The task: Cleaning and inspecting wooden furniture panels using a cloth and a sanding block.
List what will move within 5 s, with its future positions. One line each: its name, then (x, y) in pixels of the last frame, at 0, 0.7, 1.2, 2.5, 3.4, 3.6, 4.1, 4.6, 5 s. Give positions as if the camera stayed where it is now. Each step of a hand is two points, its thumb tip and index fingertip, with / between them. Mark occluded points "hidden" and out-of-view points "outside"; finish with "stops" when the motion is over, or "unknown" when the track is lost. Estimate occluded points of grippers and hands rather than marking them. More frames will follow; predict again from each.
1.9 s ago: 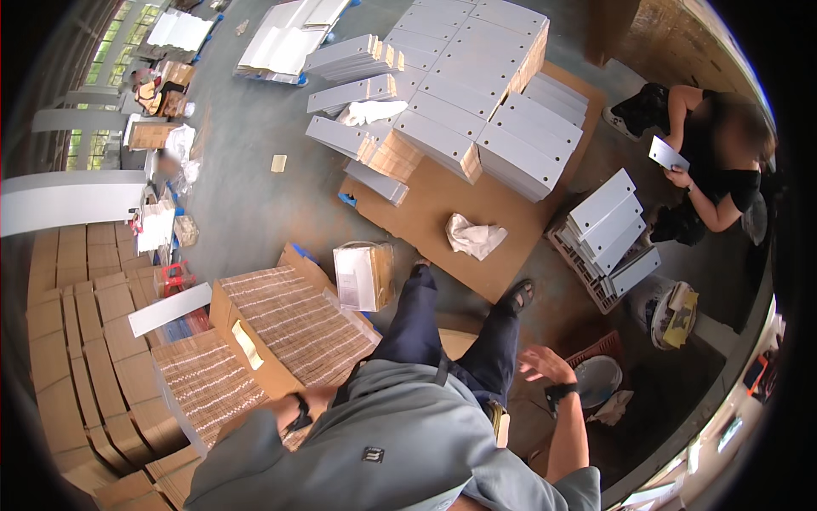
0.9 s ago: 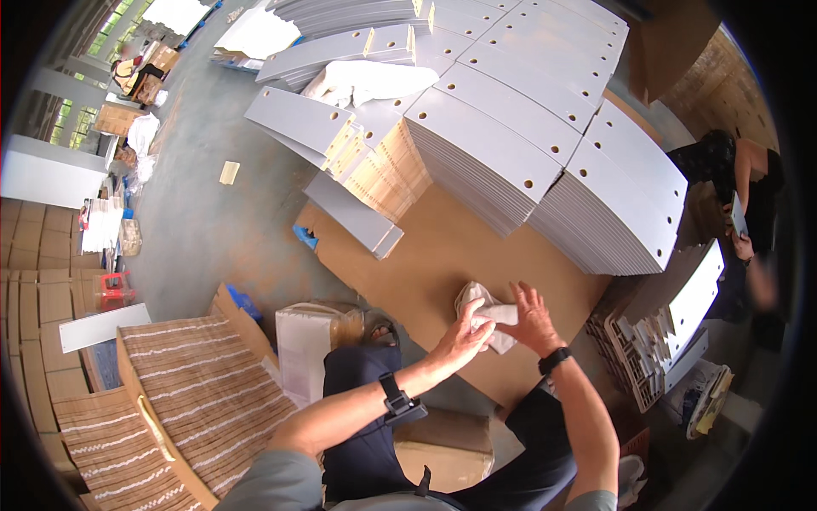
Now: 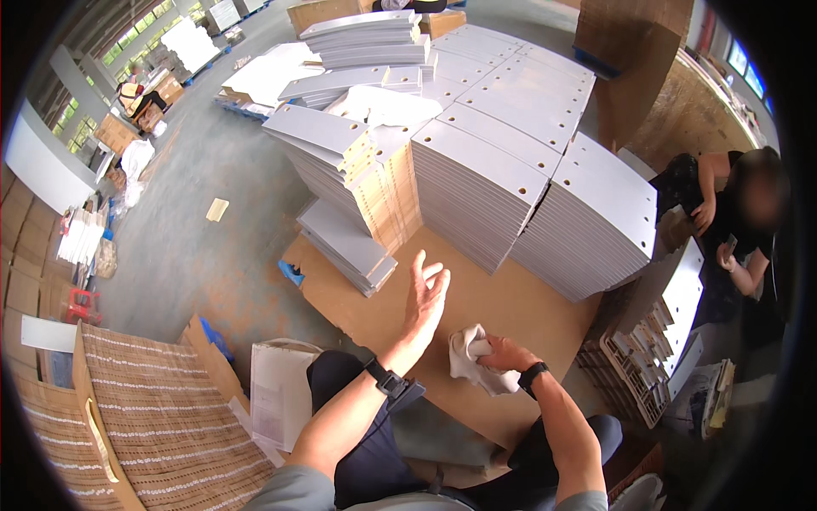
off-white cloth: (480, 359) (436, 185) (389, 422) (685, 373) (718, 165) (496, 146) (483, 329) (443, 226) (478, 327)
left hand: (446, 273)/(417, 253) (409, 260)/(399, 251) (383, 249)/(355, 261) (294, 494)/(302, 494) (417, 458)/(420, 463) (453, 402)/(464, 390) (345, 248)/(340, 253) (366, 243)/(346, 241) (354, 246)/(351, 250)
right hand: (479, 363)/(483, 345) (433, 197)/(452, 154) (491, 383)/(504, 351) (682, 383)/(677, 359) unknown

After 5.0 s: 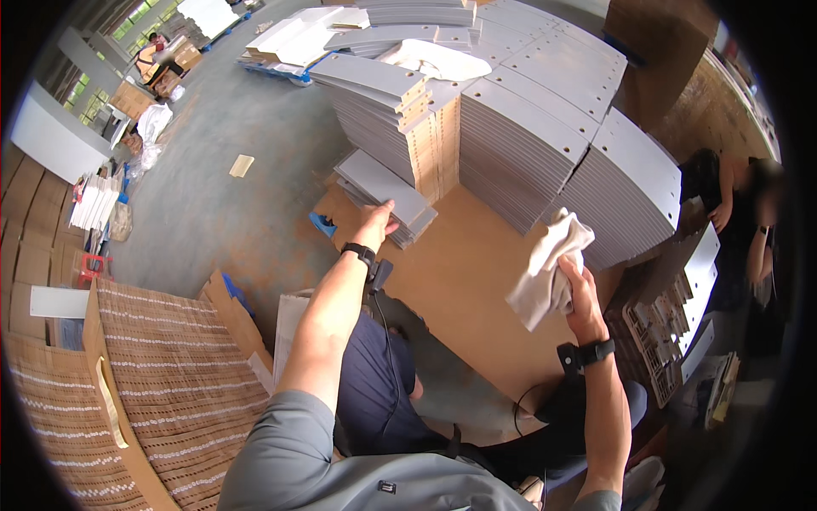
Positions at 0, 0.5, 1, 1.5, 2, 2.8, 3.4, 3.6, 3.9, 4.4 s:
off-white cloth: (550, 267) (467, 168) (534, 265) (486, 289) (515, 307) (576, 307) (521, 347) (595, 285) (527, 334) (535, 395)
small grey wooden panel: (383, 188) (369, 183) (385, 187) (493, 291) (518, 321) (550, 357) (548, 351) (554, 386) (537, 336) (520, 302)
left hand: (393, 203)/(390, 206) (407, 207)/(383, 209) (399, 210)/(395, 210) (470, 329)/(463, 307) (493, 304)/(514, 300) (502, 333)/(527, 339) (487, 332)/(513, 335) (500, 363)/(527, 378) (490, 322)/(517, 328) (476, 295)/(494, 291)
right hand: (564, 261)/(554, 256) (483, 176)/(484, 149) (547, 267)/(542, 252) (494, 305)/(494, 292) (514, 340)/(538, 303) (616, 294)/(616, 280) (490, 370)/(509, 330) (586, 291)/(606, 274) (521, 341)/(534, 317) (516, 385)/(519, 366)

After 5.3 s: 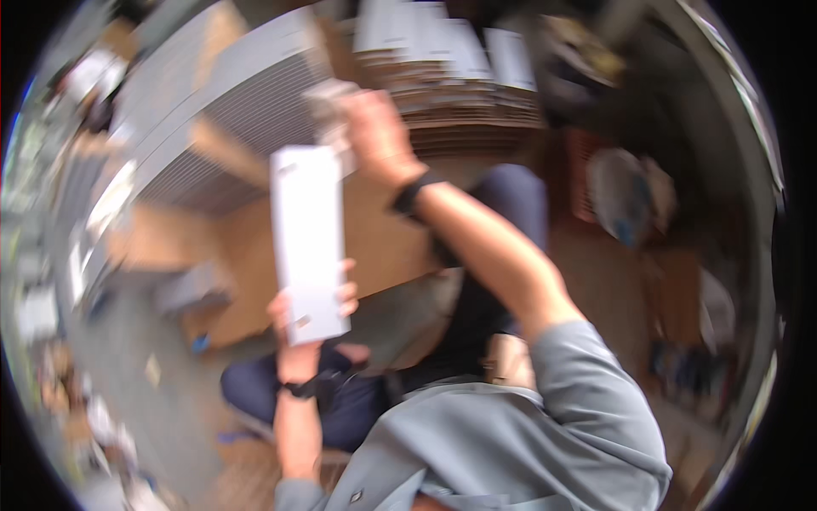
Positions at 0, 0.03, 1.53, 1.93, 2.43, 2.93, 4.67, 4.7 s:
off-white cloth: (332, 118) (357, 109) (290, 264) (361, 332) (391, 171) (331, 267) (361, 249) (366, 246)
small grey wooden panel: (310, 243) (318, 239) (241, 248) (228, 251) (176, 282) (156, 310) (200, 250) (205, 244)
left hand: (261, 301)/(308, 263) (276, 293)/(323, 255) (234, 288)/(265, 244) (227, 283)/(249, 239) (186, 322)/(196, 263) (175, 348)/(185, 296) (199, 304)/(222, 245) (203, 299)/(227, 240)
right hand: (345, 124)/(345, 119) (362, 110)/(363, 105) (294, 267)/(278, 245) (361, 332)/(341, 323) (373, 155)/(386, 143) (321, 274)/(315, 271) (340, 238)/(338, 213) (347, 224)/(345, 201)

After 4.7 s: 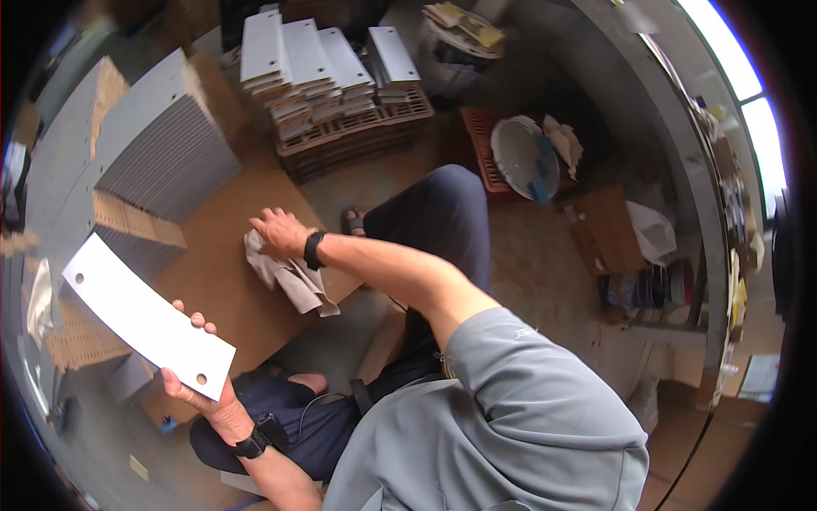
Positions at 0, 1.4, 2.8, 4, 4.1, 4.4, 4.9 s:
small grey wooden panel: (147, 318) (412, 166) (404, 161) (411, 158) (412, 157) (415, 164) (388, 165)
blue sanding block: (546, 149) (546, 149) (535, 161) (538, 160) (539, 160) (545, 166) (539, 151)
small pale flat scraper: hidden (552, 160) (513, 158) (513, 158) (513, 158) hidden hidden
left hand: (165, 373)/(164, 307) (442, 230)/(417, 201) (445, 231)/(425, 207) (449, 223)/(433, 209) (450, 222)/(432, 208) (437, 224)/(433, 207) (374, 231)/(421, 206)
right hand: (265, 255)/(257, 233) (548, 171)/(549, 161) (530, 159)/(539, 154) (534, 159)/(543, 158) (533, 158)/(541, 157) (536, 164)/(546, 161) (536, 146)/(544, 143)

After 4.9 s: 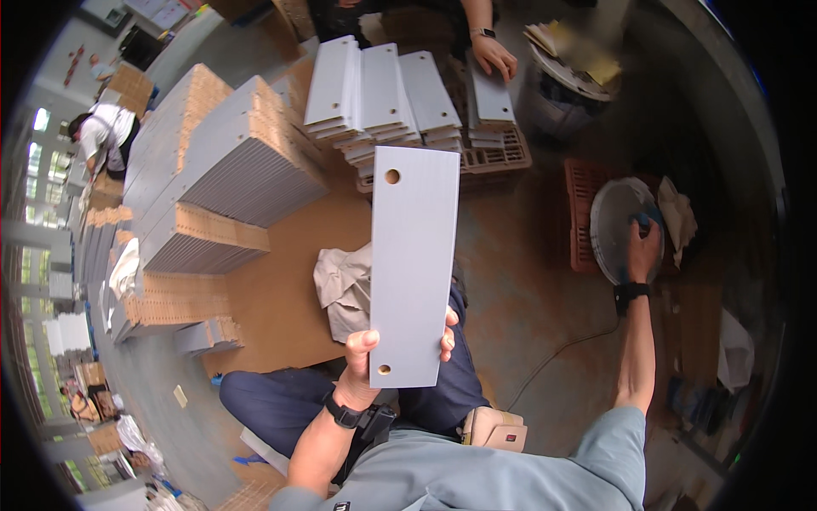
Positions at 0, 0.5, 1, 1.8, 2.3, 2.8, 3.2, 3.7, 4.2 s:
small grey wooden panel: (412, 268) (237, 300) (178, 326) stops
blue sanding block: (642, 224) (542, 107) (254, 338) (283, 342) (266, 349) (264, 351) (264, 351) (261, 346) (260, 339)
left hand: (369, 337)/(444, 307) (209, 340)/(273, 292) (167, 352)/(189, 306) (170, 343)/(190, 297) (168, 349)/(191, 296) stops
right hand: (636, 222)/(647, 219) (546, 128)/(545, 102) (270, 347)/(240, 316) (301, 346)/(278, 326) (285, 358)/(267, 335) (282, 361)/(266, 337) (282, 359)/(266, 336) (277, 353)/(263, 332) (275, 349)/(261, 327)

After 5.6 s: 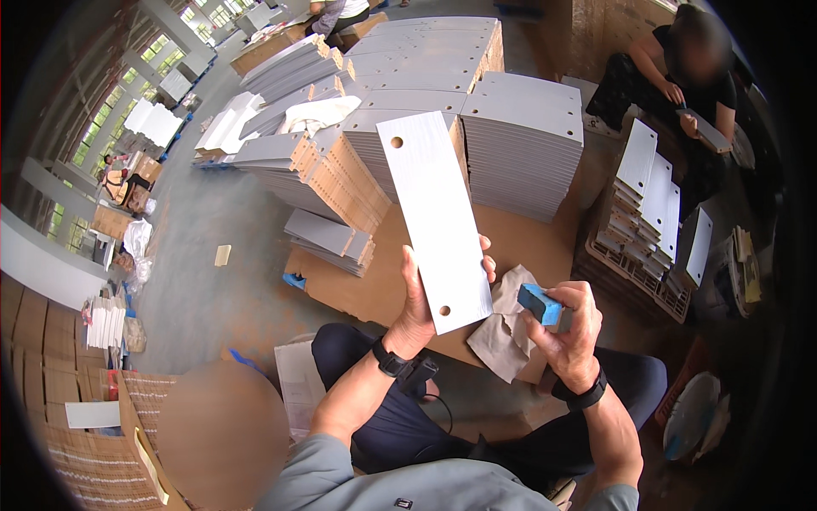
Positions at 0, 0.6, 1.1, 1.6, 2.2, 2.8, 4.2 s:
small grey wooden panel: (435, 221) (463, 237) (518, 296) (522, 322) (524, 324) (522, 325) (518, 309)
blue sanding block: (540, 304) (587, 270) (620, 231) (613, 239) (600, 248) (602, 244) (627, 235)
left hand: (392, 243)/(474, 233) (465, 254)/(458, 240) (499, 313)/(503, 285) (504, 334)/(509, 314) (503, 336)/(509, 318) (501, 336)/(507, 317) (498, 322)/(509, 298)
right hand: (525, 315)/(552, 295) (572, 283)/(598, 265) (608, 248)/(625, 211) (608, 257)/(613, 220) (596, 265)/(600, 229) (599, 262)/(601, 227) (623, 256)/(637, 224)

